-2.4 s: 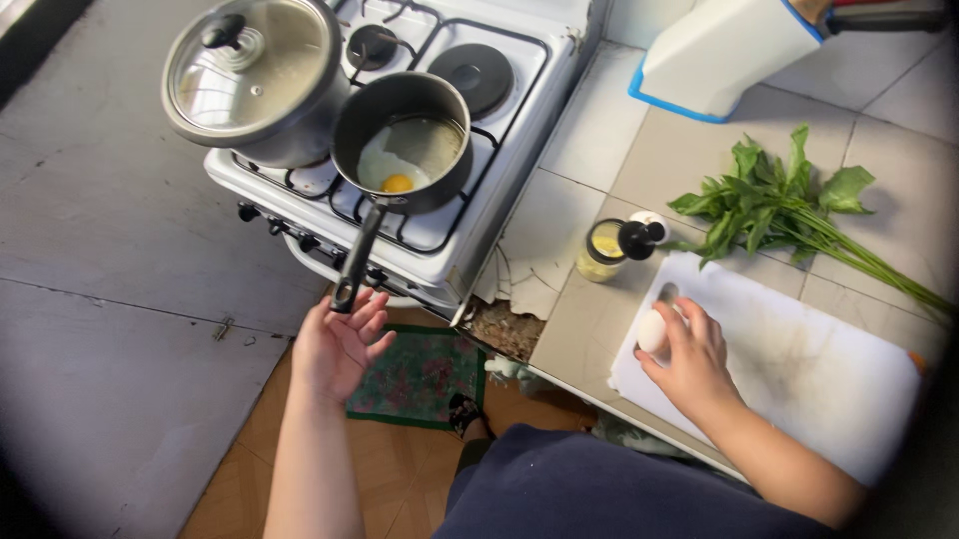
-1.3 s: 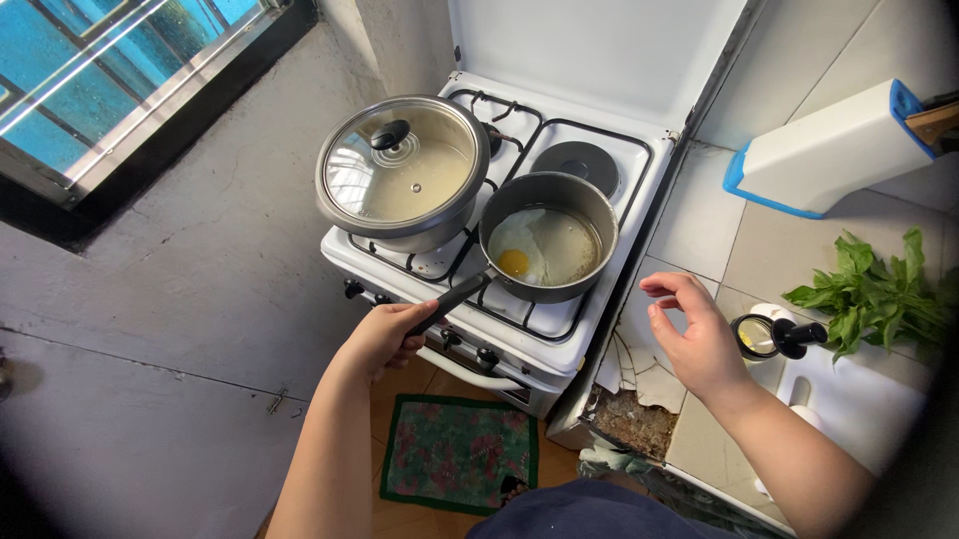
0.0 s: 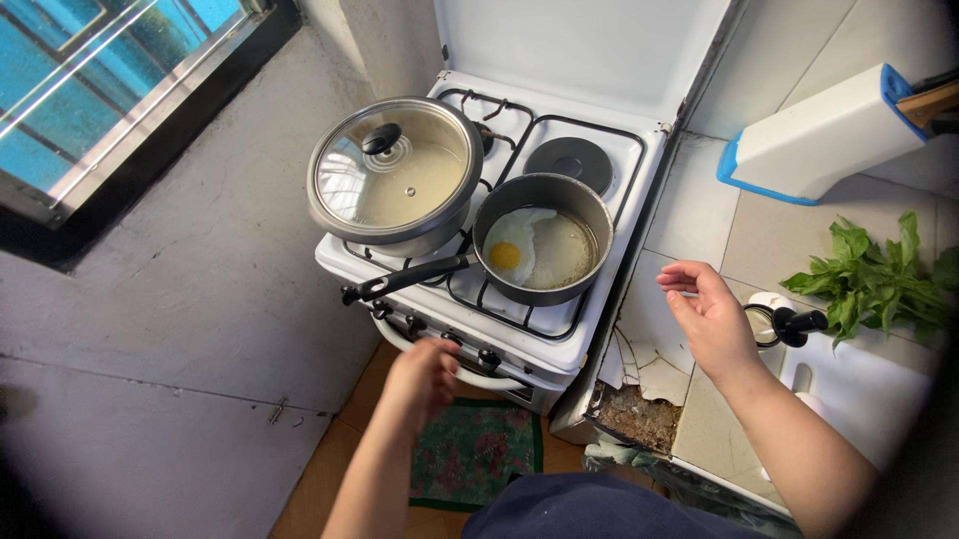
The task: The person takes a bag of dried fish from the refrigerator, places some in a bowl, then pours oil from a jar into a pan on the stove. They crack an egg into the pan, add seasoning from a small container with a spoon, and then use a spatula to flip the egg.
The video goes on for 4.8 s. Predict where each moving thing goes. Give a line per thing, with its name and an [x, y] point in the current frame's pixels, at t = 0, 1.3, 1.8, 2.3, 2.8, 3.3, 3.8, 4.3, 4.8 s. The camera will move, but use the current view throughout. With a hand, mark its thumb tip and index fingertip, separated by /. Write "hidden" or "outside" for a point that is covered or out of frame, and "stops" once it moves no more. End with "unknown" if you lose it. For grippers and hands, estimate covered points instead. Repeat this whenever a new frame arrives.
left hand: [440, 344]/[454, 349] outside outside outside outside outside outside outside unknown
right hand: [668, 294]/[663, 273] [911, 519]/[894, 463] outside outside outside unknown

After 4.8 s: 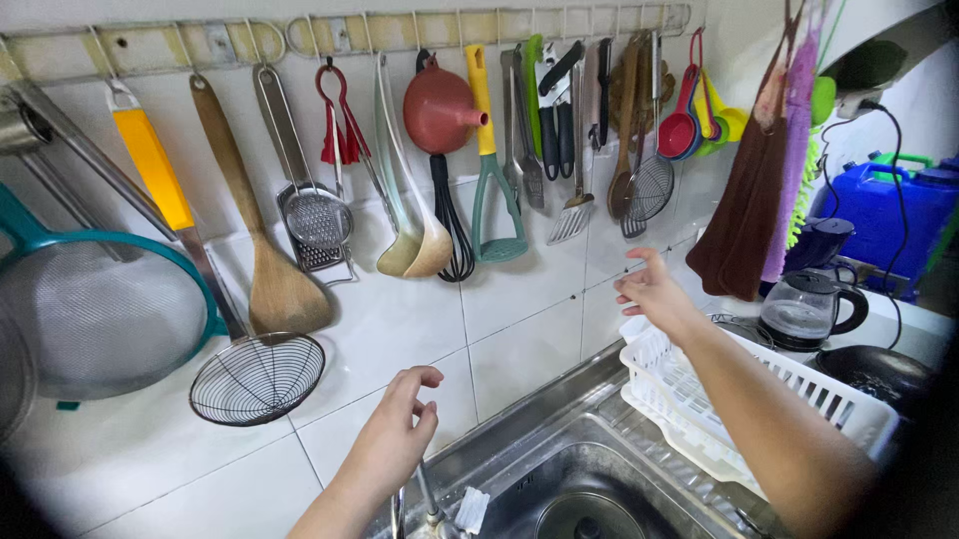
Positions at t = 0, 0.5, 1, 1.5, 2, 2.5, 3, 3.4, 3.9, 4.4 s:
wire skimmer with steel handle: [652, 160] [652, 160] [652, 160] [638, 168] [656, 127] [661, 161] [682, 150] [623, 165] [648, 165] [648, 165]
slotted metal spatula with wooden handle: [635, 202] [635, 202] [635, 202] [635, 202] [635, 202] [635, 202] [635, 202] [635, 202] [629, 173] [684, 159]
left hand: [435, 408]/[437, 379] [427, 375]/[438, 367] [525, 266]/[530, 258] [546, 250]/[553, 242] [554, 253]/[562, 247] [558, 257]/[564, 252] [563, 265]/[566, 264] [565, 280]/[567, 277] [558, 299]/[562, 295] [549, 322]/[554, 320]
right hand: [619, 285]/[628, 258] [642, 263]/[650, 231] [659, 144]/[664, 128] [618, 149]/[631, 125] [621, 126]/[620, 112] [607, 135]/[604, 119] [621, 120]/[619, 113] [594, 142]/[588, 137] [612, 146]/[618, 138] [660, 100]/[668, 102]

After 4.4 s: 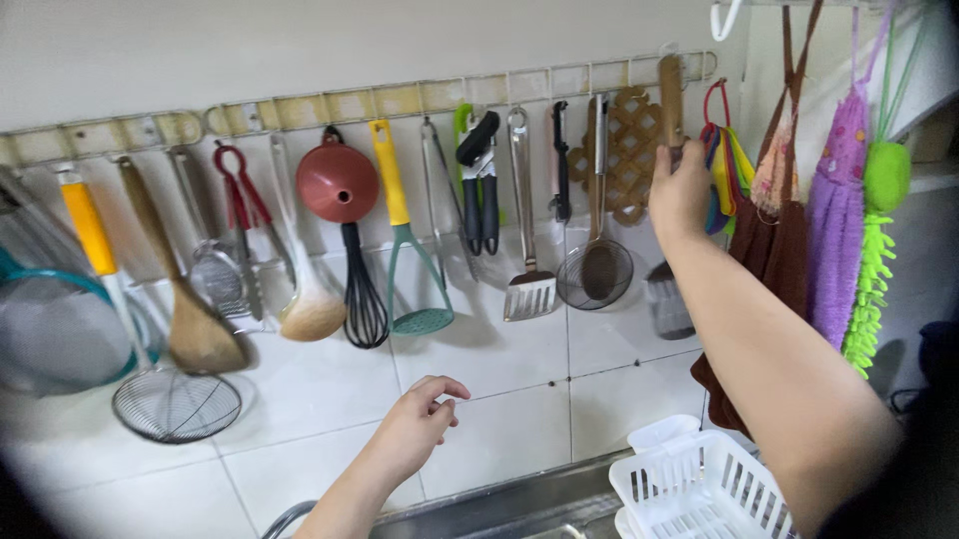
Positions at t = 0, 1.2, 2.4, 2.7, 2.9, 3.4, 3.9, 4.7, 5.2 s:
slotted metal spatula with wooden handle: [671, 225] hidden hidden outside outside outside outside outside outside

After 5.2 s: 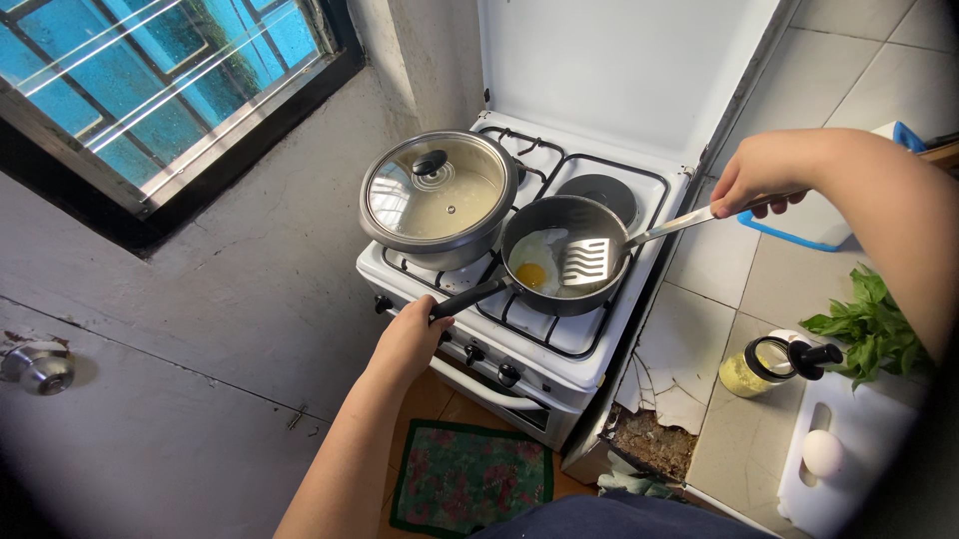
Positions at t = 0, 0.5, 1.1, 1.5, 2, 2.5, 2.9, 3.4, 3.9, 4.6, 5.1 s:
slotted metal spatula with wooden handle: [652, 234] [651, 237] [617, 248] [607, 248] [643, 239] [644, 257] [646, 255] [648, 255] [643, 214] [657, 217] [638, 225]
left hand: [453, 318]/[434, 324] [456, 320]/[436, 325] [469, 332]/[449, 337] [462, 333]/[443, 341] [437, 321]/[427, 320] [434, 322]/[425, 318] [434, 323]/[425, 320] [447, 317]/[429, 319] [465, 317]/[447, 323] [461, 308]/[443, 321] [465, 313]/[451, 331]
right hand: [722, 214]/[724, 212] [718, 219]/[728, 216] [646, 254]/[682, 272] [648, 254]/[659, 264] [701, 228]/[707, 226] [720, 235]/[729, 241] [713, 229]/[716, 232] [720, 226]/[721, 232] [697, 180]/[705, 164] [710, 179]/[720, 162] [696, 190]/[706, 180]

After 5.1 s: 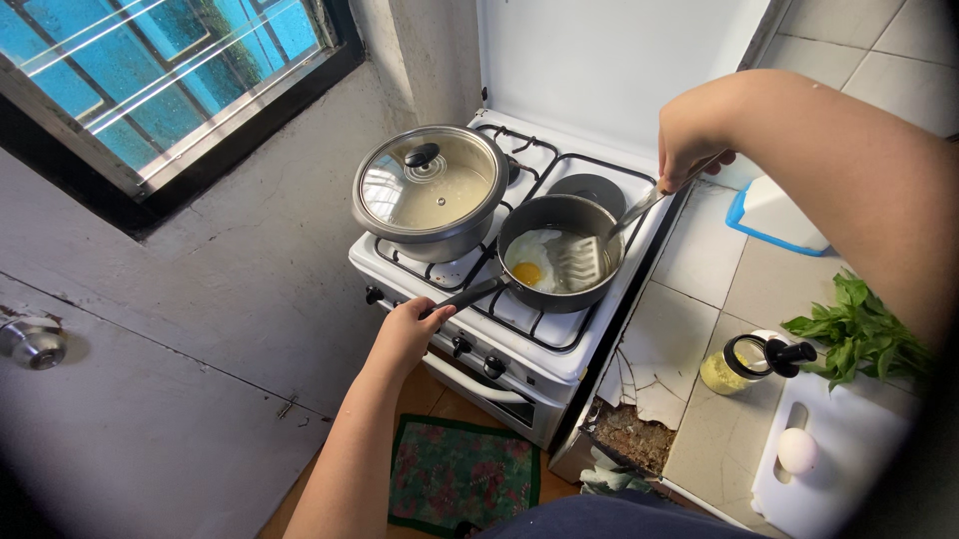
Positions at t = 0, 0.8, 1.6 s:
dark saucepan with black handle: [559, 253] [534, 248] [533, 249]
slotted metal spatula with wooden handle: [623, 223] [603, 244] [601, 276]
left hand: [454, 307]/[441, 324] [477, 341]/[480, 359] [479, 354]/[480, 371]
right hand: [679, 190]/[689, 180] [677, 332]/[681, 325] [639, 375]/[646, 363]

